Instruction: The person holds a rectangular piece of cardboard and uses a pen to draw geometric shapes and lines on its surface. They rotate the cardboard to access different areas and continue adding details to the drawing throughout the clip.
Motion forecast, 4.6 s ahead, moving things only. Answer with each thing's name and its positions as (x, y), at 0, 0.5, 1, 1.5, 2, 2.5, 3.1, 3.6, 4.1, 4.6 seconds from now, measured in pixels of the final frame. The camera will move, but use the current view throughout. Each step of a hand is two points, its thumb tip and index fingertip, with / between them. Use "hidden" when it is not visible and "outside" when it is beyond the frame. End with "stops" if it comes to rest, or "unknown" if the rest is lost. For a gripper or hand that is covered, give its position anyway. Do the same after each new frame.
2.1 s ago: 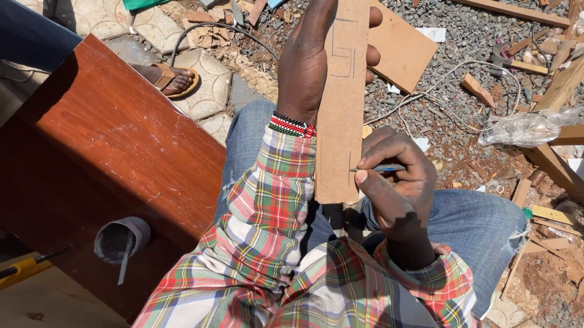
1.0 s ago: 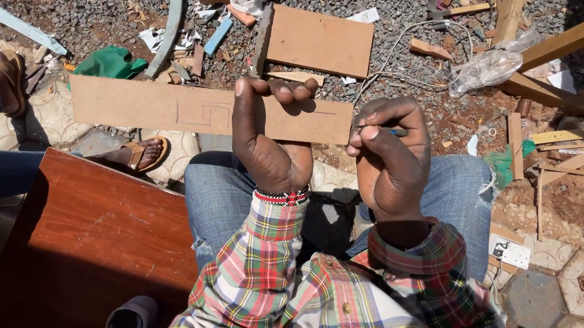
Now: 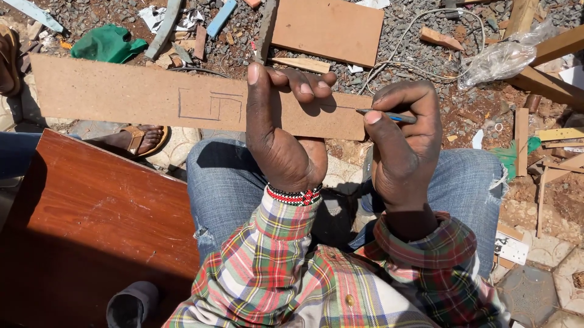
long tan board strip with drawn lines: (204, 101) (204, 100) (204, 100) (203, 96) (191, 99) (203, 95) (188, 96) (195, 95) (199, 93) (200, 92)
short blue pen: (387, 116) (386, 116) (383, 117) (380, 116) (364, 127) (381, 116) (361, 129) (367, 126) (371, 123) (372, 121)
left hand: (253, 75)/(284, 83) (252, 77)/(285, 85) (255, 78)/(285, 84) (260, 69)/(288, 83) (239, 76)/(267, 78) (261, 72)/(288, 83) (236, 72)/(264, 76) (247, 77)/(274, 80) (255, 75)/(282, 83) (251, 73)/(279, 82)
right hand: (372, 112)/(385, 107) (369, 113)/(382, 108) (367, 115)/(381, 108) (364, 115)/(377, 109) (346, 124)/(359, 120) (367, 114)/(379, 109) (342, 126)/(356, 123) (350, 124)/(362, 119) (355, 121)/(367, 116) (355, 120)/(367, 114)

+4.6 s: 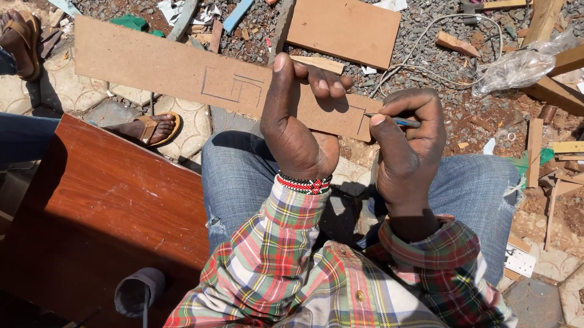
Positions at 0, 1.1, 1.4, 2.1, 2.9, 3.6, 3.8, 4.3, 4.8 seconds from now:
long tan board strip with drawn lines: (228, 82) (286, 85) (397, 135) (467, 127) (417, 150) (420, 155) stops
short blue pen: (394, 120) (425, 109) (491, 93) (510, 91) (539, 94) (532, 94) (534, 95) (530, 96) (528, 97)
left hand: (280, 65)/(306, 76) (385, 74)/(348, 39) (445, 125)/(435, 62) (448, 133)/(459, 110) (449, 112)/(424, 118) (455, 122)/(454, 91) (454, 124)/(453, 92) stops
right hand: (377, 118)/(390, 113) (429, 116)/(437, 112) (502, 102)/(505, 99) (520, 101)/(524, 97) (523, 85)/(535, 78) (515, 86)/(528, 77) (519, 87)/(532, 77) (514, 87)/(529, 79) (511, 87)/(526, 81)

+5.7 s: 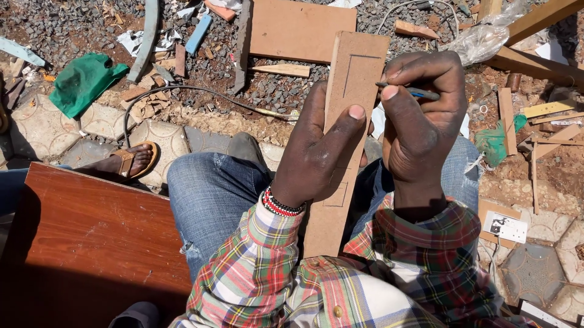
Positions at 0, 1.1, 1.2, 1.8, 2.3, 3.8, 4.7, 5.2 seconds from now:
long tan board strip with drawn lines: (342, 148) (336, 147) (336, 147) (336, 147) (331, 145) (329, 144) (333, 147) (319, 143)
short blue pen: (409, 90) (398, 95) (397, 95) (398, 95) (386, 100) (380, 100) (385, 98) (362, 111)
left hand: (356, 109)/(359, 74) (350, 109)/(354, 75) (350, 110)/(353, 74) (356, 126)/(357, 104) (325, 116)/(326, 100) (322, 110)/(318, 82) (335, 124)/(312, 86) (325, 121)/(288, 85)
right hand: (389, 84)/(402, 76) (379, 89)/(391, 81) (379, 90)/(392, 81) (379, 88)/(391, 81) (366, 96)/(378, 89) (360, 95)/(371, 90) (366, 94)/(378, 88) (341, 108)/(351, 104)

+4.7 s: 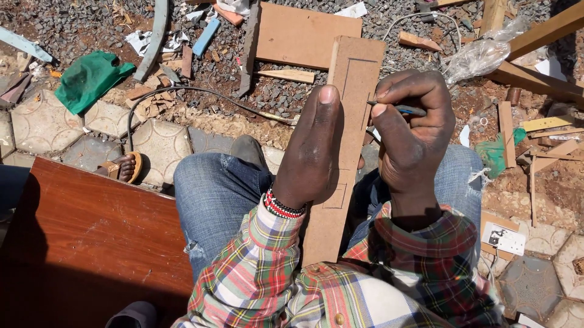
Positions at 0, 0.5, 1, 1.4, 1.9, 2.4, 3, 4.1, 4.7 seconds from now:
long tan board strip with drawn lines: (345, 153) (330, 149) (329, 148) (320, 138) (312, 170) (330, 166) (329, 151) (326, 155) (278, 105)
short blue pen: (398, 108) (374, 119) (373, 122) (383, 121) (337, 141) (367, 136) (370, 163) (329, 156) (316, 170)
left hand: (346, 131)/(328, 94) (335, 128)/(303, 91) (330, 124)/(301, 91) (320, 116)/(275, 81) (231, 98)/(273, 130) (325, 115)/(320, 83) (337, 169)/(331, 129) (326, 159)/(339, 128) (257, 90)/(244, 30)
right hand: (379, 103)/(390, 98) (354, 116)/(364, 112) (351, 118)/(362, 115) (362, 114)/(373, 109) (321, 136)/(329, 134) (347, 124)/(358, 121) (347, 161)/(356, 155) (321, 158)/(327, 151) (312, 171)/(321, 158)

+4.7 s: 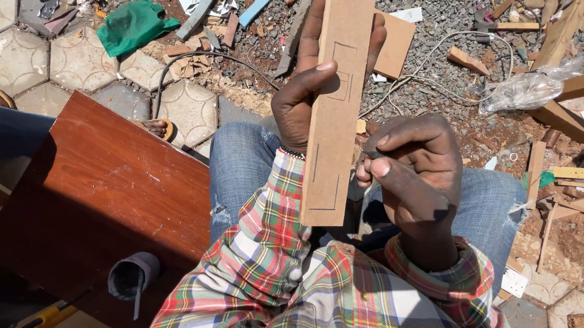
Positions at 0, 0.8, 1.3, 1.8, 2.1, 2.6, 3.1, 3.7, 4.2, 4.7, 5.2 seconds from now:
long tan board strip with drawn lines: (339, 87) (308, 78) (313, 77) (314, 78) (314, 77) (315, 79) (318, 78) (312, 79) (314, 79) (329, 84) (343, 94)
short blue pen: (381, 159) (360, 162) (359, 163) (356, 164) (353, 164) (354, 167) (355, 165) (353, 163) (354, 164) (362, 157) (377, 150)
left hand: (329, 65)/(322, 1) (287, 59)/outside (292, 56)/outside (293, 57)/(291, 2) (293, 59)/(290, 1) (296, 62)/(292, 5) (301, 62)/outside (294, 61)/(295, 30) (295, 61)/(292, 10) (315, 66)/outside (331, 77)/(336, 14)
right hand: (377, 160)/(389, 148) (343, 165)/(348, 153) (339, 167)/(349, 161) (337, 167)/(349, 160) (336, 169)/(349, 160) (336, 171)/(348, 164) (337, 167)/(351, 161) (334, 167)/(351, 160) (335, 168)/(351, 160) (345, 159)/(361, 153) (359, 153)/(376, 145)

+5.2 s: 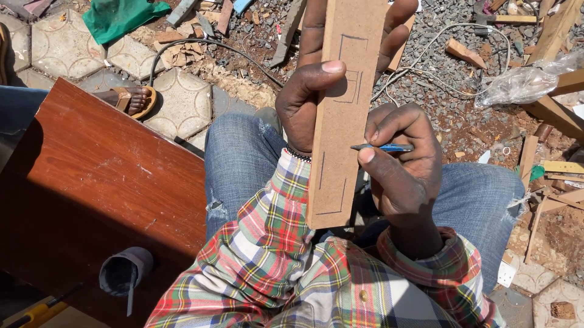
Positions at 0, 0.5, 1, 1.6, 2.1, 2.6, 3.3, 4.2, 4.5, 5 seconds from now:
long tan board strip with drawn lines: (347, 87) (346, 87) (337, 82) (358, 84) (346, 85) (327, 63) (370, 80) (372, 93) (375, 93) (378, 94)
short blue pen: (383, 148) (380, 148) (372, 153) (388, 141) (383, 147) (398, 147) (404, 117) (416, 101) stops
left hand: (335, 69)/(341, 2) (336, 69)/(336, 1) (320, 64)/(323, 4) (276, 25)/outside (291, 48)/(415, 32) (269, 40)/(373, 51) (321, 72)/(397, 77) (341, 93)/(350, 70) (365, 107)/(343, 80) (344, 91)/(365, 75)
right hand: (364, 150)/(381, 142) (361, 152)/(379, 144) (355, 154)/(371, 148) (376, 144)/(387, 134) (379, 155)/(387, 146) (384, 144)/(400, 140) (396, 117)/(411, 113) (412, 110)/(425, 101) stops

